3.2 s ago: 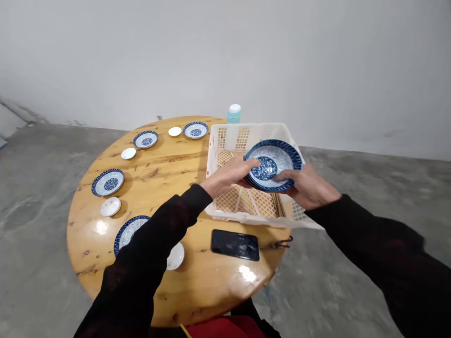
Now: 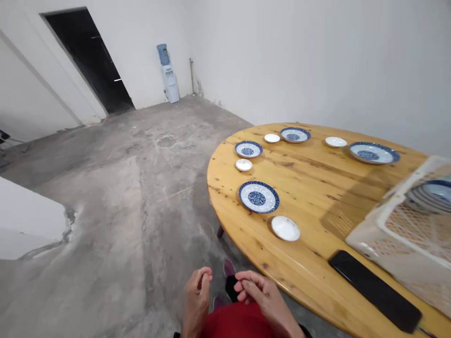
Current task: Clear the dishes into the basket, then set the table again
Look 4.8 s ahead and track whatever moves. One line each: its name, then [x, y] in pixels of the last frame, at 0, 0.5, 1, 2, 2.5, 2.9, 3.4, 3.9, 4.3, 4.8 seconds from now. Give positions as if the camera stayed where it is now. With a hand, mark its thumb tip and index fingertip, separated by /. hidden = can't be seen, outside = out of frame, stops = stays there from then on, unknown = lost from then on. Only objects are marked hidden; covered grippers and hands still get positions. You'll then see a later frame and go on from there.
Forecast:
right hand: [238, 278]/[235, 280] [198, 215]/[194, 216] [191, 181]/[187, 183] [184, 137]/[182, 138] [203, 121]/[201, 122] [220, 113]/[219, 113] [236, 105]/[235, 105] [266, 100]/[265, 101] [278, 103]/[277, 108] [299, 103]/[292, 111]

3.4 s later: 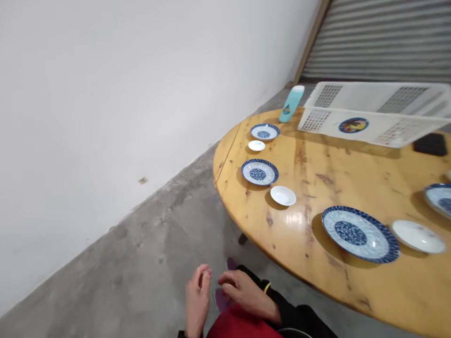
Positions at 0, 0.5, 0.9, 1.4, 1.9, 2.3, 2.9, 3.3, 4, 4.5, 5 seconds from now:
blue-and-white patterned plate: [265, 132] [265, 132] [265, 132] [265, 132] [267, 132] [272, 125] [258, 171] [259, 173] [259, 173] [248, 174] [239, 194]
left hand: [208, 269]/[211, 268] [201, 199]/[203, 203] [219, 159]/[221, 165] [248, 128]/[245, 132] [257, 126]/[255, 127] [256, 118]/[253, 120] [250, 152]/[244, 151] [251, 154]/[245, 153] [256, 155]/[252, 155] [248, 154]/[244, 156] [243, 171]/[238, 173]
right hand: [225, 289]/[218, 291] [210, 206]/[205, 209] [226, 187]/[222, 191] [229, 164]/[227, 174] [230, 161]/[227, 171] [242, 162]/[240, 170] [261, 170]/[255, 178] [263, 171]/[256, 182] [265, 171]/[261, 180] [251, 172]/[248, 177] [240, 196]/[235, 201]

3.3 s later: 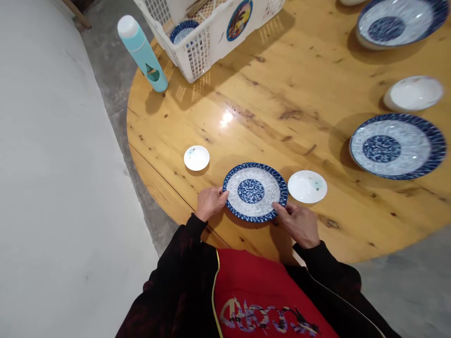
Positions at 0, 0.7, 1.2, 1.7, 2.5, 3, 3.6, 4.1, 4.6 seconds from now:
blue-and-white patterned plate: [253, 192] [249, 189] [251, 209] [289, 246] outside outside [425, 153] [375, 144] [367, 148]
left hand: [225, 192]/[221, 202] [228, 183]/[223, 188] [227, 199]/[226, 205] [268, 235]/[265, 241] outside/[449, 303] outside [425, 169]/[423, 172] [382, 156]/[377, 160] [374, 158]/[363, 161]
right hand: [274, 201]/[282, 215] [273, 196]/[277, 203] [275, 223]/[272, 225] [330, 279]/[315, 275] outside outside outside [441, 129]/[431, 129] [427, 131]/[409, 115]

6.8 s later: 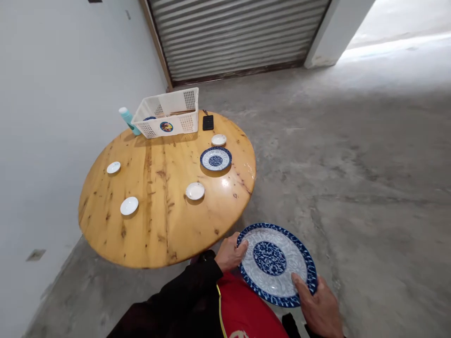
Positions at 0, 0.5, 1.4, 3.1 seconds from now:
blue-and-white patterned plate: [273, 262] [276, 227] [237, 163] [220, 163]
right hand: [291, 274]/[295, 280] [293, 229]/[296, 235] [246, 157]/[250, 160] [228, 156]/[229, 154]

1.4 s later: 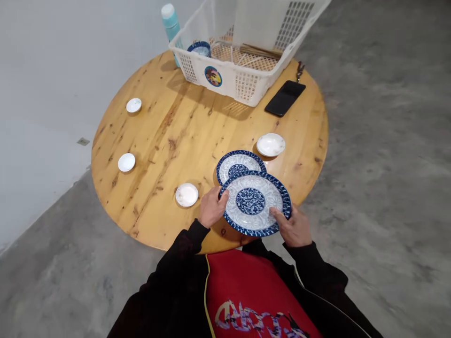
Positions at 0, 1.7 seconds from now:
blue-and-white patterned plate: [253, 203] [241, 175]
left hand: [227, 191]/[225, 197] [217, 175]/[215, 171]
right hand: [272, 207]/[276, 210] [259, 173]/[265, 169]

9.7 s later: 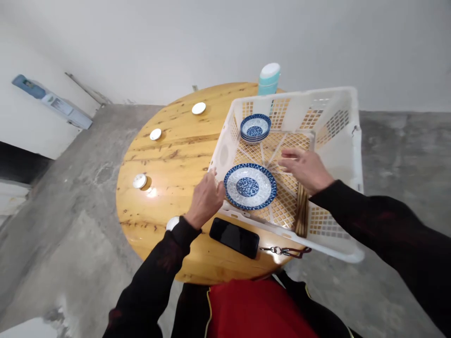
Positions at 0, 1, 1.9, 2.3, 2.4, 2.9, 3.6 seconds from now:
left hand: [219, 184]/[217, 174] [158, 329]/[168, 318] [108, 305]/[120, 296] [106, 288]/[118, 283] [102, 283]/[114, 277] [68, 266]/[80, 263] [78, 217]/[88, 217]
right hand: [278, 162]/[277, 158] outside/[188, 322] [121, 293]/[119, 293] [109, 284]/[108, 286] [107, 282]/[104, 285] [83, 264]/[83, 264] [85, 213]/[84, 213]

